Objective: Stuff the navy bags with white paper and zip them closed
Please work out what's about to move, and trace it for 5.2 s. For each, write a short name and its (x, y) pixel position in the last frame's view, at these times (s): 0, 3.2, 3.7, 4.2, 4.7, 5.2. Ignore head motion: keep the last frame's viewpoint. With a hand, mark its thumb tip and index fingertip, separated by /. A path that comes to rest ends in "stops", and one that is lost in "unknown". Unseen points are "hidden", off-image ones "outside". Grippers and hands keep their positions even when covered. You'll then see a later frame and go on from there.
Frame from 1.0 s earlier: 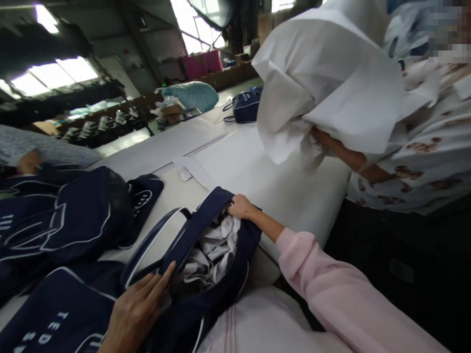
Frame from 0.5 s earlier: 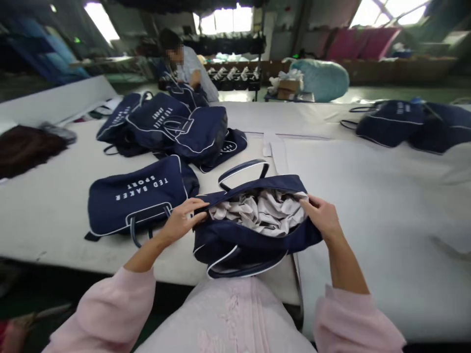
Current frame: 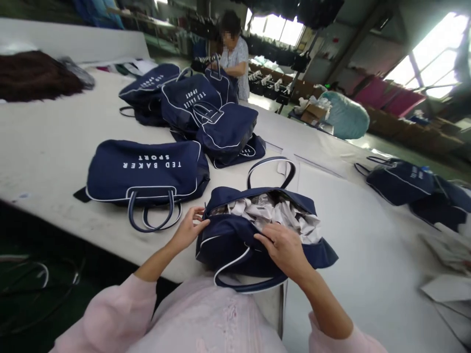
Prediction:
navy duffel bag with white piping: (258, 233) (205, 202) (215, 225) (219, 220) (214, 223) (206, 215)
crumpled white stuffing paper: (274, 216) hidden (282, 238) (292, 238) stops
left hand: (209, 220)/(204, 212) (192, 199)/(194, 195) (187, 199)/(183, 206) (186, 196)/(182, 208) (180, 194)/(181, 207) (179, 192)/(179, 204)

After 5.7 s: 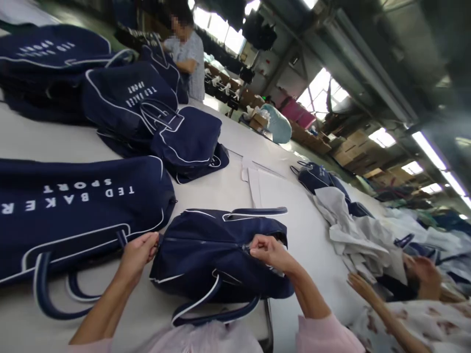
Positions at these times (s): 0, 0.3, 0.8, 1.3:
navy duffel bag with white piping: (221, 255) (229, 260) (250, 288) (246, 275)
crumpled white stuffing paper: (266, 242) (266, 242) (261, 260) (245, 253)
left hand: (158, 233)/(156, 246) (205, 227)/(202, 211) (239, 273)/(233, 254) (234, 261)/(227, 241)
right hand: (250, 250)/(256, 251) (251, 260)/(243, 255) (271, 285)/(253, 287) (247, 269)/(242, 275)

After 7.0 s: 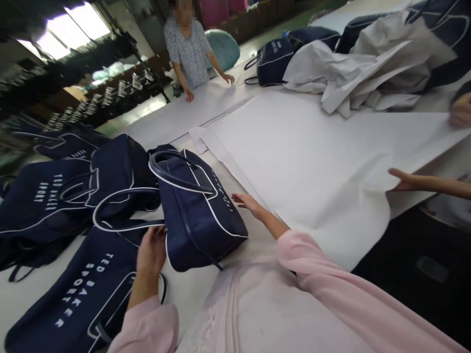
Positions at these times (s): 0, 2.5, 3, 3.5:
navy duffel bag with white piping: (199, 209) hidden hidden (247, 68)

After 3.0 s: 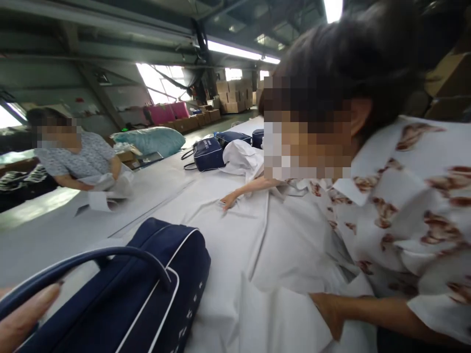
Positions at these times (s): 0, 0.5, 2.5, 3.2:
navy duffel bag with white piping: hidden (155, 190) (122, 289) (122, 289)

